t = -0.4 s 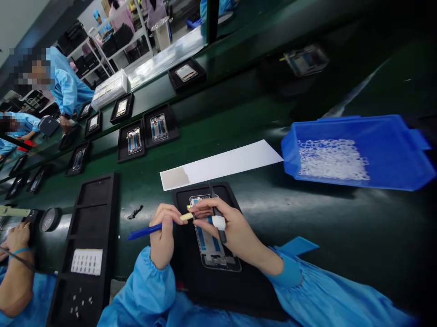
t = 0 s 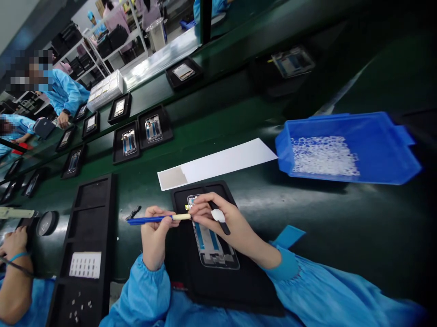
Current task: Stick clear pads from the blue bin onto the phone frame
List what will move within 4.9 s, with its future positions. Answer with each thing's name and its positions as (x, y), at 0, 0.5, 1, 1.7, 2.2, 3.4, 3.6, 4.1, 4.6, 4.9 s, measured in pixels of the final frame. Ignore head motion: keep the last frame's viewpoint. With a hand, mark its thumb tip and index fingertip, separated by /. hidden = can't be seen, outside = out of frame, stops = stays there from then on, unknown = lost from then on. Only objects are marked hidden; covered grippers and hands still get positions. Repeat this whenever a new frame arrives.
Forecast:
blue pen-like tool with yellow tip: (158, 219) (159, 218) (161, 215) (155, 218) (174, 206) (197, 202) (198, 203) (195, 208) (194, 212) (196, 203)
black tweezers with white label: (218, 216) (220, 215) (219, 215) (279, 187) (238, 192) (225, 202) (225, 202) (223, 205) (219, 201) (217, 200)
left hand: (170, 213)/(160, 213) (171, 212)/(165, 216) (172, 212)/(159, 209) (172, 212)/(157, 213) (187, 202)/(178, 197) (204, 202)/(206, 199) (205, 202)/(207, 199) (204, 204)/(205, 203) (202, 207)/(202, 208) (203, 201)/(205, 201)
right hand: (193, 215)/(194, 204) (193, 216)/(196, 203) (194, 219)/(194, 203) (254, 178)/(256, 166) (238, 188)/(221, 178) (224, 201)/(209, 193) (224, 201)/(208, 194) (226, 203)/(207, 195) (215, 201)/(203, 194) (215, 204)/(202, 191)

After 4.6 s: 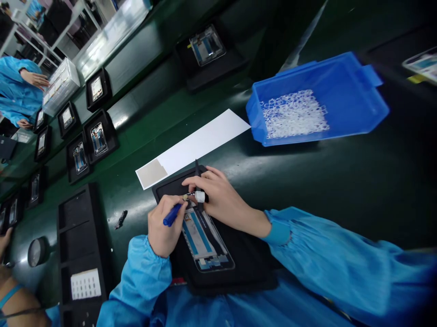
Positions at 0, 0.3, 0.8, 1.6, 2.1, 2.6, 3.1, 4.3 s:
blue pen-like tool with yellow tip: (175, 211) (176, 201) (172, 198) (174, 203) (178, 210) (182, 214) (180, 215) (171, 200)
left hand: (183, 203)/(183, 204) (183, 197)/(185, 196) (182, 196)/(182, 195) (183, 199)/(183, 198) (186, 202)/(187, 201) (188, 204)/(190, 204) (188, 205)/(190, 204) (182, 198)/(180, 196)

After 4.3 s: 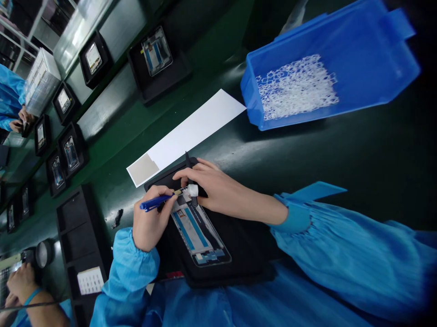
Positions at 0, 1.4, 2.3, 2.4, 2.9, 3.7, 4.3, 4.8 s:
blue pen-like tool with yellow tip: (160, 200) (170, 201) (189, 212) (191, 213) (161, 195) (160, 179) (160, 180) (151, 177)
black tweezers with white label: (192, 185) (192, 186) (194, 187) (196, 187) (196, 151) (161, 148) (162, 146) (192, 150)
left hand: (172, 196)/(170, 194) (177, 196)/(178, 197) (175, 206)/(179, 194) (176, 206)/(179, 194) (153, 194)/(159, 181) (149, 180)/(158, 168) (147, 180)/(158, 168) (143, 180)/(152, 166)
right hand: (193, 193)/(174, 182) (191, 192)/(174, 185) (193, 193)/(174, 184) (193, 192)/(175, 184) (178, 153)/(175, 148) (152, 154)/(158, 154) (154, 153)/(159, 154) (171, 152)/(182, 156)

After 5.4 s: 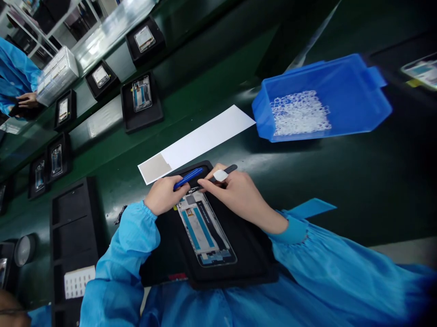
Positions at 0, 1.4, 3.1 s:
blue pen-like tool with yellow tip: (184, 181) (191, 181) (172, 232)
black tweezers with white label: (217, 177) (244, 170) (235, 198)
phone frame with blue strips: (204, 227) (204, 227) (223, 260)
left hand: (188, 186)/(185, 193) (187, 189)/(185, 188) (206, 243)/(198, 230)
right hand: (200, 179)/(208, 187) (227, 166)/(216, 162) (214, 198)/(213, 190)

